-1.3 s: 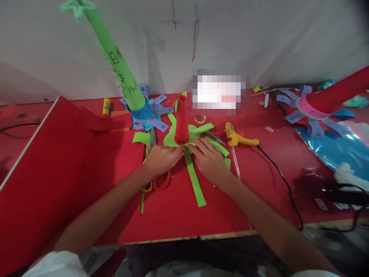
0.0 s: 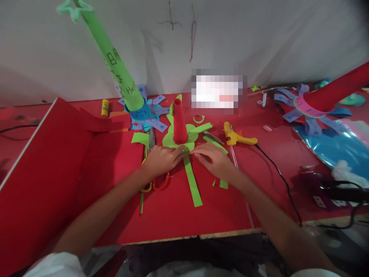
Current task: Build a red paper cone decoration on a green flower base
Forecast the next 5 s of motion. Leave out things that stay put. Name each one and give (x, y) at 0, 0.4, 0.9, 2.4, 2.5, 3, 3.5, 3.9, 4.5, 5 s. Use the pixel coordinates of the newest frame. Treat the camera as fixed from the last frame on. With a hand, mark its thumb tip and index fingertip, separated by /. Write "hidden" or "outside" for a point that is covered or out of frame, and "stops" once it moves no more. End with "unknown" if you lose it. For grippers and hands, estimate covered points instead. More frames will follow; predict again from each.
yellow hot glue gun: (233, 137) (233, 137) (233, 137) (201, 157) (200, 158) (200, 157) (201, 156) (202, 156) (202, 158) (219, 147)
left hand: (183, 155)/(183, 147) (183, 153)/(182, 146) (180, 151)/(182, 147) (173, 150)/(177, 146) (173, 150)/(177, 147) (172, 150)/(177, 147) (173, 150)/(177, 148) (181, 161)/(188, 161) (182, 162)/(192, 161) (181, 162)/(190, 160)
right hand: (195, 154)/(189, 156) (243, 140)/(233, 129) (242, 142)/(237, 133) (206, 150)/(206, 156) (205, 149)/(206, 155) (204, 149)/(206, 154) (205, 149)/(207, 154) (206, 149)/(207, 154) (206, 151)/(206, 156) (219, 147)/(218, 146)

